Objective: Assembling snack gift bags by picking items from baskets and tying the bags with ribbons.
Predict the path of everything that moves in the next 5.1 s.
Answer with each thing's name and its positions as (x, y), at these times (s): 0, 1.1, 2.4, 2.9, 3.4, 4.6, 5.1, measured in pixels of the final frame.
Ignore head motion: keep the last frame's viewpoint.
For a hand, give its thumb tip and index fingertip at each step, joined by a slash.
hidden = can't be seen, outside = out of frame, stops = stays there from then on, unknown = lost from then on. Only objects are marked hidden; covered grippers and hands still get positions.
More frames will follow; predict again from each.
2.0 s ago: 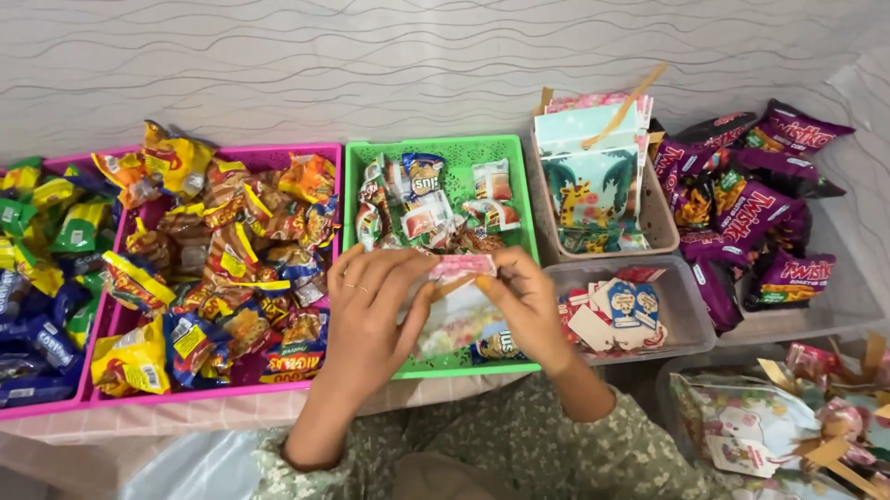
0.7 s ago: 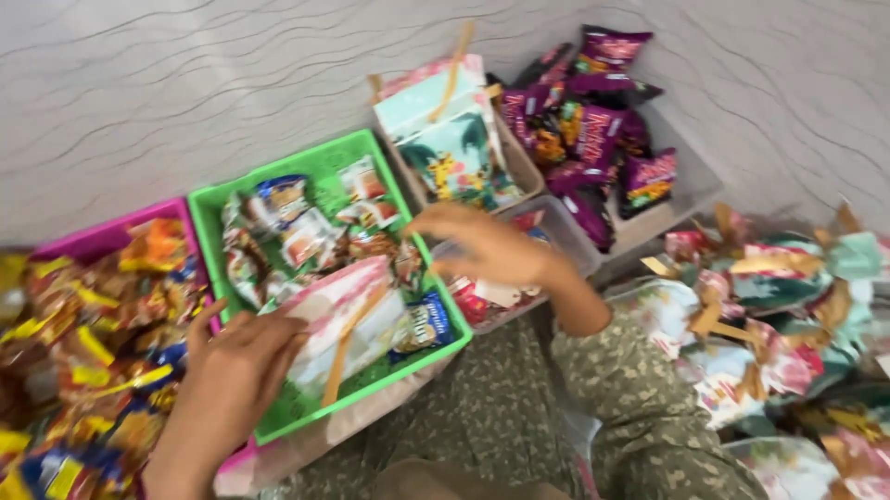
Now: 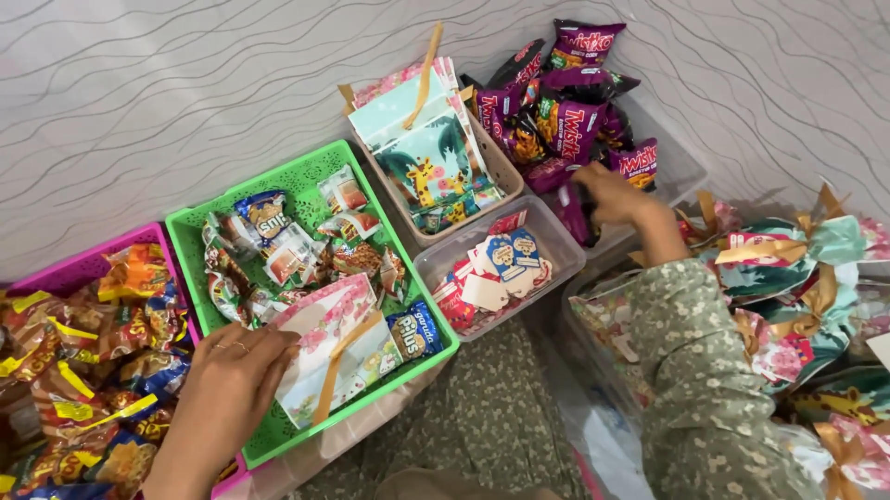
pink and white floral gift bag with gold ribbon: (334, 350) (316, 355) (328, 394) (310, 408) (292, 342) (330, 361) (314, 353)
purple Twistko snack packet: (567, 201) (401, 207) (364, 318) (364, 318) (330, 307) (284, 336) (306, 323)
left hand: (283, 363)/(290, 349) (291, 357)/(292, 363) (315, 390)/(315, 391) (314, 368)/(316, 359) (293, 330)/(272, 348) (260, 359)/(249, 334) (256, 368)/(254, 358)
right hand: (606, 217)/(574, 181) (417, 219)/(421, 207) (386, 308)/(379, 297) (387, 364)/(352, 337) (350, 336)/(324, 278) (329, 345)/(315, 357) (347, 318)/(340, 326)

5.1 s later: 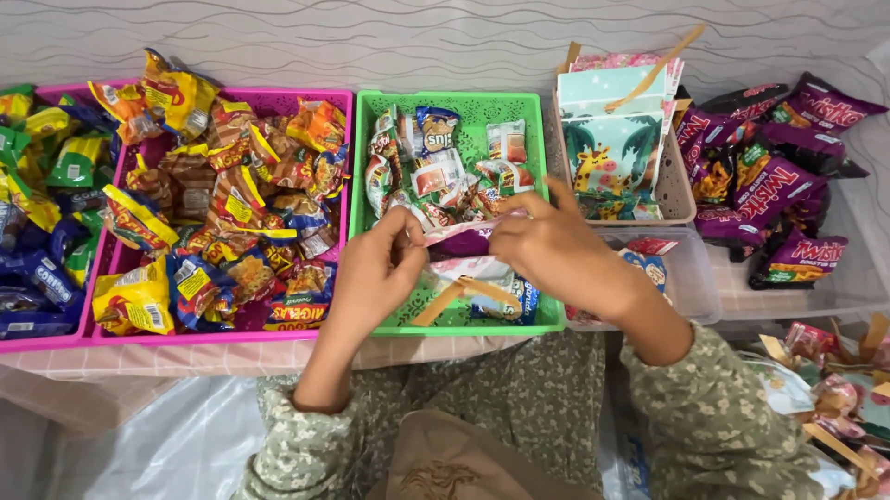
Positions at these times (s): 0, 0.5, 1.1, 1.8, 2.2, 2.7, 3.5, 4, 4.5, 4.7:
pink and white floral gift bag with gold ribbon: (466, 269) (459, 288) (449, 288) (412, 265) (419, 262) (408, 280) (389, 290) (381, 286) (371, 275) (382, 255)
purple Twistko snack packet: (466, 242) (456, 271) (432, 267) (408, 262) (413, 266) hidden hidden hidden hidden hidden
small white and orange snack packet: (438, 175) (438, 175) (438, 175) (438, 175) (472, 127) (410, 224) hidden hidden hidden hidden
left hand: (416, 256)/(420, 247) (420, 262)/(448, 253) (421, 261)/(455, 241) (359, 257)/(387, 222) (373, 249)/(400, 221) (383, 245)/(408, 215) (375, 246)/(406, 218) (360, 251)/(392, 221) (340, 247)/(365, 211) (314, 223)/(305, 177)
right hand: (507, 255)/(495, 258) (497, 270)/(475, 261) (472, 283)/(470, 290) (498, 202)/(498, 203) (479, 152)/(482, 131) (436, 269)/(441, 268) (424, 290)/(426, 276) (418, 273)/(413, 276) (387, 278)/(394, 266) (414, 254)/(415, 259)

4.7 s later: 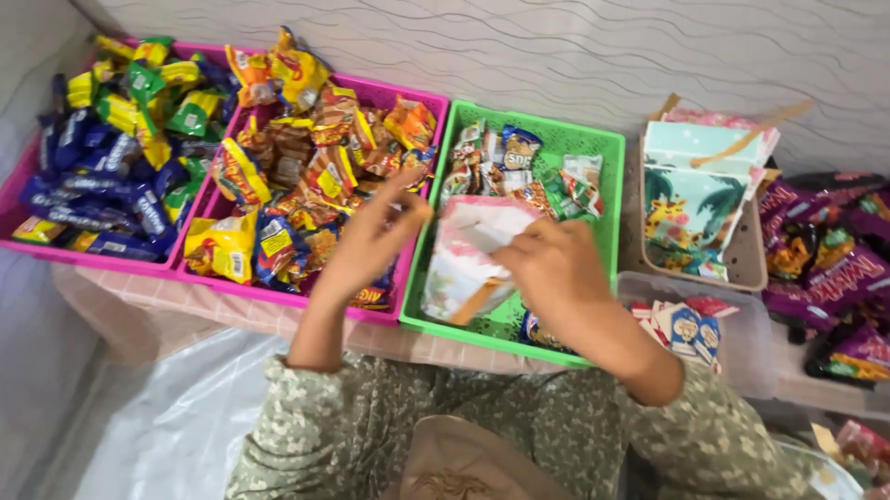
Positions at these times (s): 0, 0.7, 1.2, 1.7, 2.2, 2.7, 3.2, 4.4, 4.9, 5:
pink and white floral gift bag with gold ribbon: (473, 261) (489, 267) (496, 294) (512, 313) (515, 309) (519, 317) (509, 309) (487, 303) (493, 296) (493, 292)
brown and red snack packet with yellow edge: (328, 175) (328, 161) (501, 199) (522, 272) (517, 276) (515, 284) (508, 277) hidden hidden hidden
left hand: (422, 217)/(424, 174) (330, 169)/(316, 153) (516, 250)/(513, 195) (489, 281)/(499, 251) (485, 290)/(484, 266) (490, 316)/(496, 273) (496, 298)/(519, 250) (479, 277)/(522, 247) (480, 259)/(525, 235) (478, 255)/(520, 229)
right hand: (504, 267)/(503, 272) (509, 288)/(507, 292) (523, 301)/(515, 299) (542, 299)/(535, 303) (555, 292)/(557, 298) (550, 310)/(558, 313) (534, 282)/(536, 270) (504, 275)/(501, 281) (493, 283)/(494, 284) (503, 276)/(503, 281)

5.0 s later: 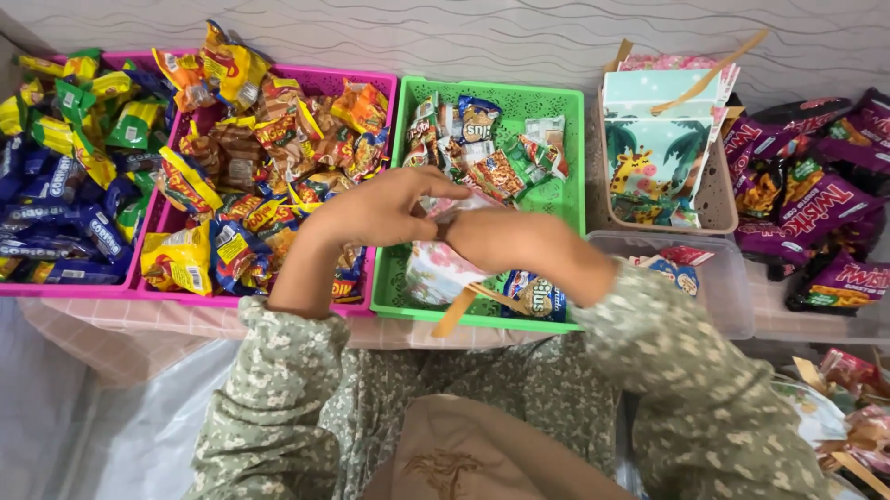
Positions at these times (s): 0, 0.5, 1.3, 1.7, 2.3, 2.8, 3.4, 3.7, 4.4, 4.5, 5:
pink and white floral gift bag with gold ribbon: (445, 267) (439, 226) (429, 226) (425, 219) (433, 220) (429, 210) (453, 240) (457, 242) (476, 260) (475, 259) (443, 261)
yellow and green snack packet: (136, 122) (136, 122) (136, 122) (136, 122) (130, 114) (318, 125) (503, 202) (515, 209) (488, 230) (485, 228) hidden
left hand: (423, 230)/(465, 197) (353, 168)/(377, 135) (94, 215)/(83, 217) (89, 161)/(85, 157) (108, 96)/(85, 106) (272, 141)/(262, 115) (437, 226)/(447, 204) (435, 224)/(451, 212) (452, 248)/(447, 254) (450, 248)/(444, 253) (430, 242)/(435, 249)
right hand: (461, 248)/(462, 252) (477, 227)/(477, 235) (475, 242)/(468, 235) (474, 242)/(468, 235) (477, 248)/(465, 234) (464, 236)/(449, 188) (512, 206)/(502, 190) (518, 223)/(512, 242) (506, 223)/(503, 209) (500, 229)/(508, 223) (467, 242)/(473, 250)

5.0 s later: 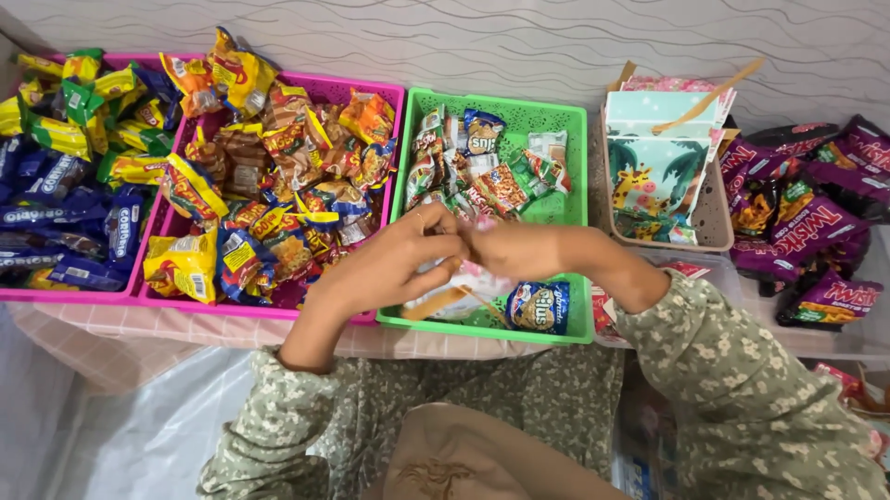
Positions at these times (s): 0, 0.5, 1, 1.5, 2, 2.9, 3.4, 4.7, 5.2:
pink and white floral gift bag with gold ribbon: (466, 285) (467, 283) (481, 280) (497, 252) (502, 254) (483, 266) (483, 277) (490, 284) (491, 279)
yellow and green snack packet: hidden hidden hidden (509, 227) (515, 251) (498, 256) hidden hidden hidden
left hand: (453, 266)/(457, 273) (452, 261)/(454, 267) (453, 253)/(456, 260) (464, 245)/(474, 243) (495, 280)/(536, 277) (473, 286)/(496, 288) (488, 307)/(496, 324) (467, 288)/(473, 309) (473, 293)/(477, 312)
right hand: (484, 263)/(489, 270) (491, 262)/(493, 264) (496, 241)/(505, 256) (490, 284)/(481, 284) (512, 316)/(511, 311) (498, 369)/(489, 364) (525, 306)/(519, 265) (540, 309)/(512, 294) (534, 293)/(521, 299)

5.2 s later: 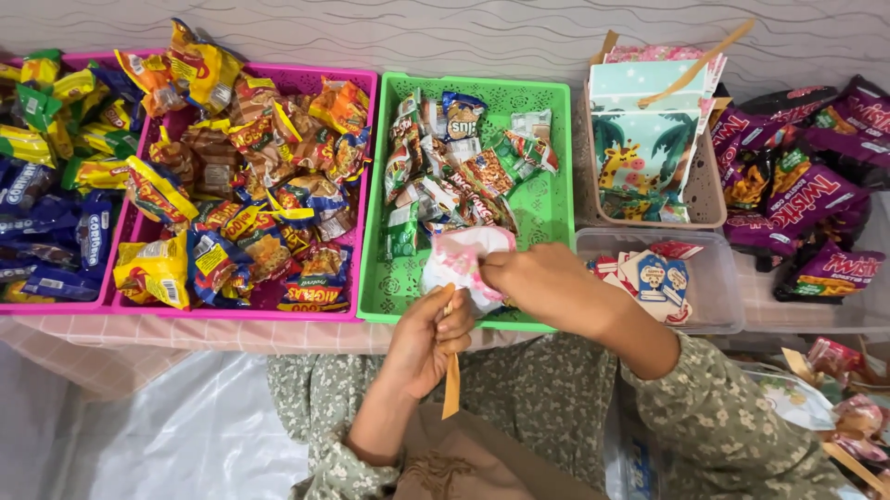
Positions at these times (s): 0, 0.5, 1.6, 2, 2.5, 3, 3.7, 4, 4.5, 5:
pink and white floral gift bag with gold ribbon: (466, 267) (447, 249) (432, 247) (434, 248) (434, 237) (435, 235) (443, 228) (447, 229) (449, 230) (452, 238)
blue and white gift tag: (651, 272) (651, 272) (651, 272) (651, 272) (651, 272) (645, 265) (637, 256) (635, 253) (628, 256) (514, 287)
left hand: (447, 282)/(453, 301) (449, 284)/(479, 280) (423, 274)/(440, 271) (421, 258)/(435, 260) (430, 260)/(448, 251) (441, 273)/(454, 253) (464, 280)/(478, 276) (472, 282)/(477, 284) (483, 289)/(484, 289) (494, 300)/(490, 299)
right hand: (510, 278)/(497, 286) (508, 294)/(500, 276) (457, 325)/(439, 324) (458, 367)/(451, 364) (490, 343)/(480, 337) (629, 276)/(622, 265) (638, 272)/(632, 268) (657, 259)/(653, 249) (626, 259)/(636, 241) (505, 299)/(505, 272)

